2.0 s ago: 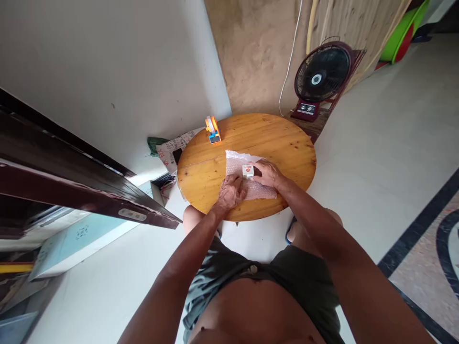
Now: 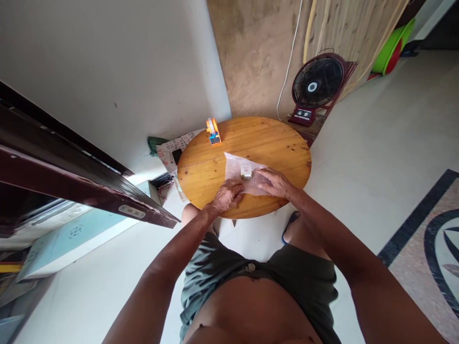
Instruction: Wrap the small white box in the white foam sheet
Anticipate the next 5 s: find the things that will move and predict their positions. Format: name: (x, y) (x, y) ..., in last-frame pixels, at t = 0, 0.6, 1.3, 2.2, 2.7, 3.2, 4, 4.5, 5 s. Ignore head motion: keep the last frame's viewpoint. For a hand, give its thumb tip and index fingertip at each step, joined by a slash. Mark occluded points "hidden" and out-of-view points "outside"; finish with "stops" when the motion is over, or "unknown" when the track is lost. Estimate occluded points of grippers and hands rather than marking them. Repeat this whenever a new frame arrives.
white foam sheet: (247, 178) (245, 167) (246, 167) (247, 168) (244, 165) stops
left hand: (242, 193)/(246, 188) (241, 184)/(246, 182) (243, 176)/(246, 174) (243, 166)/(243, 168) (252, 190)/(255, 178) (250, 189)/(253, 172) (254, 189)/(257, 175) (254, 186)/(255, 172) (260, 183)/(255, 176)
right hand: (258, 185)/(253, 173) (253, 191)/(248, 174) (255, 174)/(250, 172) (256, 166)/(255, 168) (255, 167)/(254, 168) (263, 165)/(264, 161) (255, 168)/(262, 165) (258, 169)/(263, 169) (259, 168)/(264, 171)

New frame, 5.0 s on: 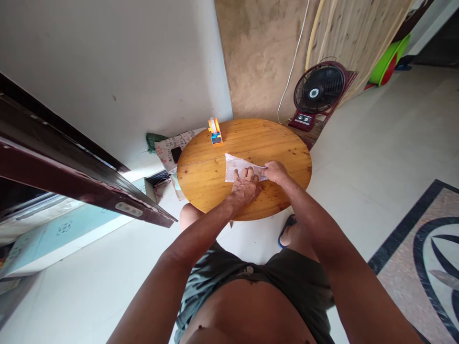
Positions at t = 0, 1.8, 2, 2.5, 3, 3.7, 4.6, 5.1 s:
left hand: (261, 186)/(256, 178) (247, 169)/(255, 159) (243, 167)/(251, 155) (244, 167)/(251, 156) (240, 165)/(245, 155) (234, 174)/(220, 166) (237, 175)/(234, 176) (237, 170)/(236, 173)
right hand: (260, 171)/(264, 174) (251, 162)/(250, 158) (251, 168)/(247, 163) (249, 171)/(244, 170) (246, 177)/(242, 169) stops

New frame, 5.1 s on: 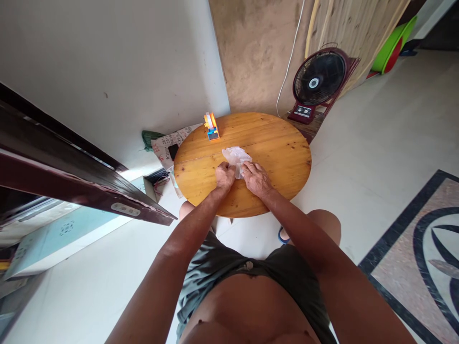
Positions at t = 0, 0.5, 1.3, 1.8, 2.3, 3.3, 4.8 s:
white foam sheet: (237, 159) (236, 159) (239, 155) (240, 155) (241, 155) (240, 155) (247, 158)
left hand: (234, 167)/(233, 169) (238, 170)/(234, 171) (237, 165)/(238, 167) (240, 165)/(243, 167) (243, 168)/(247, 167) (249, 179)/(248, 164) (251, 181)/(253, 168)
right hand: (243, 173)/(240, 166) (243, 173)/(240, 165) (244, 174)/(240, 166) (244, 172)/(241, 169) (246, 174)/(242, 170) (251, 171)/(244, 169) (242, 148)/(244, 147)

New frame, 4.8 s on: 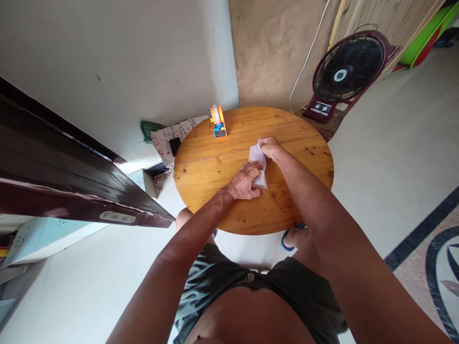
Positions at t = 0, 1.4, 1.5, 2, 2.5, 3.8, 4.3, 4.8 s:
white foam sheet: (258, 163) (259, 168) (259, 169) (259, 170) (257, 169) (256, 178) stops
left hand: (261, 190)/(265, 176) (258, 185)/(261, 175) (258, 186)/(260, 175) (261, 187)/(261, 176) (258, 185)/(259, 174) (255, 185)/(250, 170) (255, 185)/(256, 172) (256, 185)/(256, 172)

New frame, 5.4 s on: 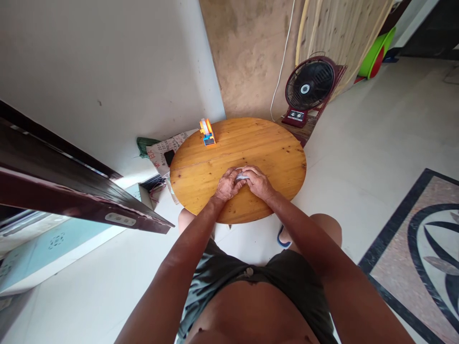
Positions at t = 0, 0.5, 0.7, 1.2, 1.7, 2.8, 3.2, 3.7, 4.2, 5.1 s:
right hand: (247, 178)/(239, 176) (245, 179)/(241, 172) (244, 178)/(247, 165) (248, 173)/(251, 160) (247, 182)/(245, 170) (250, 185)/(251, 166) (246, 185)/(244, 165) (248, 183)/(241, 172) (251, 183)/(243, 170) (248, 181)/(246, 184)

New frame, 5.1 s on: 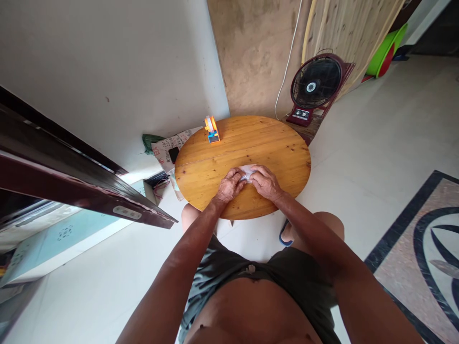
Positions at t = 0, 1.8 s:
right hand: (252, 179)/(250, 181) (244, 152)/(248, 149)

